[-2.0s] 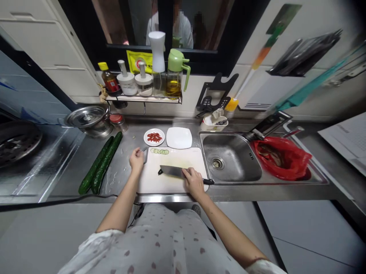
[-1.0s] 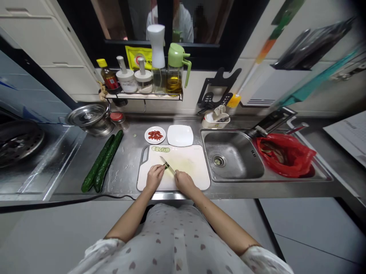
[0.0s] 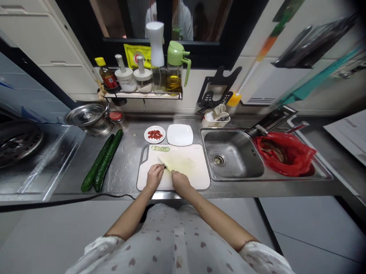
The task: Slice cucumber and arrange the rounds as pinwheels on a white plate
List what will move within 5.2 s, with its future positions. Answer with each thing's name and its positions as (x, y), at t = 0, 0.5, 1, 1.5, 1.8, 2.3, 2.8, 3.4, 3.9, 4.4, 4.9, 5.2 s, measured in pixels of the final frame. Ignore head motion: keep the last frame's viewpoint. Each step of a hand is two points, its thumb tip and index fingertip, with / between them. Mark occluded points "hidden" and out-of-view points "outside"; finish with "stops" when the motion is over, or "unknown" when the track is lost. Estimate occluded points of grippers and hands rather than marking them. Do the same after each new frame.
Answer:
right hand: (177, 177)/(173, 176) (176, 177)/(172, 175) (174, 175)/(171, 173) (174, 174)/(170, 172) (175, 175)/(171, 173) (174, 174)/(170, 172) (174, 174)/(170, 172) (172, 171)/(169, 170) (178, 178)/(174, 177) (172, 172)/(169, 170) (173, 171)/(169, 170) (177, 178)/(174, 175)

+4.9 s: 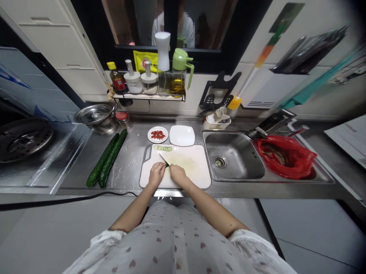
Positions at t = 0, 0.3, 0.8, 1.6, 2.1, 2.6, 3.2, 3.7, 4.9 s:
kitchen knife with black handle: (169, 165) (174, 168) (184, 169) (189, 171) (190, 172) (191, 173) (191, 171) (186, 163) (174, 168)
thin cucumber round: hidden hidden hidden (177, 166) (175, 156) (172, 149) hidden hidden hidden
left hand: (164, 166)/(167, 164) (164, 166)/(167, 164) (163, 165)/(165, 163) (177, 168)/(178, 165) (175, 156)/(174, 156) (171, 148)/(171, 149) (166, 145)/(166, 144) (164, 164)/(165, 162) (167, 167)/(169, 165)
right hand: (175, 170)/(172, 169) (179, 176)/(176, 173) (188, 172)/(184, 169) (187, 171)/(181, 166) (193, 172)/(187, 166) (195, 173)/(189, 167) (196, 173)/(192, 167) (190, 168)/(187, 165) (179, 174)/(177, 172)

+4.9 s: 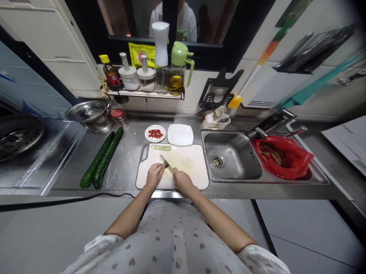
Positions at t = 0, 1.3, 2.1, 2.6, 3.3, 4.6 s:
right hand: (177, 175)/(174, 173) (176, 176)/(171, 172) (175, 175)/(171, 172) (177, 178)/(172, 175) (173, 173)/(169, 169) (172, 171)/(168, 167)

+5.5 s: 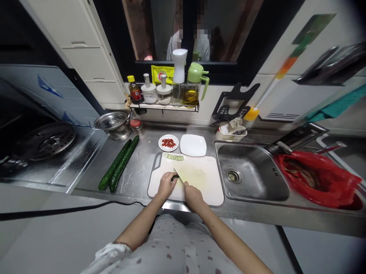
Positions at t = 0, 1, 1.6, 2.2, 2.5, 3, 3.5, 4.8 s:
kitchen knife with black handle: (182, 180) (183, 182) (186, 182) (195, 185) (196, 187) (200, 189) (202, 190) (206, 182)
short dark green cucumber end piece: (174, 177) (151, 157) stops
thin cucumber round: hidden hidden hidden (182, 178) (181, 165) (184, 160) stops
left hand: (175, 178)/(177, 175) (152, 158)/(150, 154) (157, 158)/(156, 155) (181, 178)/(181, 176) (181, 166)/(180, 166) (182, 158)/(183, 158) stops
right hand: (190, 192)/(185, 187) (190, 192)/(186, 186) (193, 190)/(189, 187) (196, 185)/(190, 180) (198, 189)/(193, 182) (202, 192)/(197, 184) (206, 194)/(200, 186) (208, 189)/(206, 190)

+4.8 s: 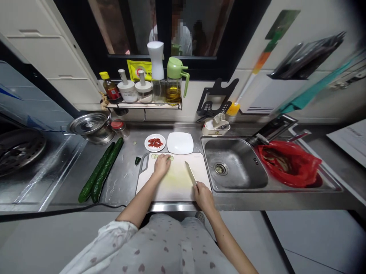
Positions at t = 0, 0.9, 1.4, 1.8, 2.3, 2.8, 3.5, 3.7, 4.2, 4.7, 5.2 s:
kitchen knife with black handle: (194, 179) (193, 180) (188, 180) (178, 184) (175, 184) (175, 184) (173, 182) stops
thin cucumber round: (170, 158) (162, 169) (159, 171) stops
left hand: (169, 160)/(170, 156) (163, 167)/(161, 167) (158, 171)/(156, 169) (161, 176)/(159, 171) stops
right hand: (196, 186)/(194, 187) (196, 185)/(194, 182) (191, 186)/(189, 183) (183, 189)/(181, 189) (181, 190)/(179, 189) (182, 190)/(178, 189) (179, 186)/(175, 186) (178, 186)/(175, 185) (181, 188)/(177, 188) (179, 186)/(175, 186) (179, 182)/(176, 183)

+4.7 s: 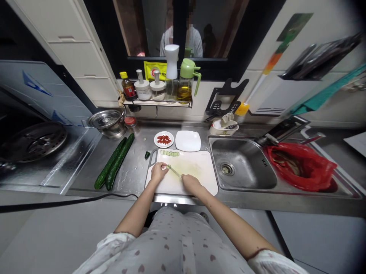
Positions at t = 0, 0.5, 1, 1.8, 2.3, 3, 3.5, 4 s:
kitchen knife with black handle: (181, 177) (181, 175) (186, 178) (193, 176) stops
thin cucumber round: (169, 167) (169, 166) (168, 166) (169, 166) (160, 157) stops
left hand: (167, 169)/(166, 166) (167, 169)/(166, 166) (168, 169)/(166, 165) (168, 166)/(168, 165) (159, 157)/(160, 155) (161, 158)/(161, 158) (169, 155)/(169, 153) (178, 154)/(179, 152)
right hand: (187, 180)/(183, 180) (187, 177)/(184, 177) (193, 182)/(191, 181) (198, 182)/(197, 180) stops

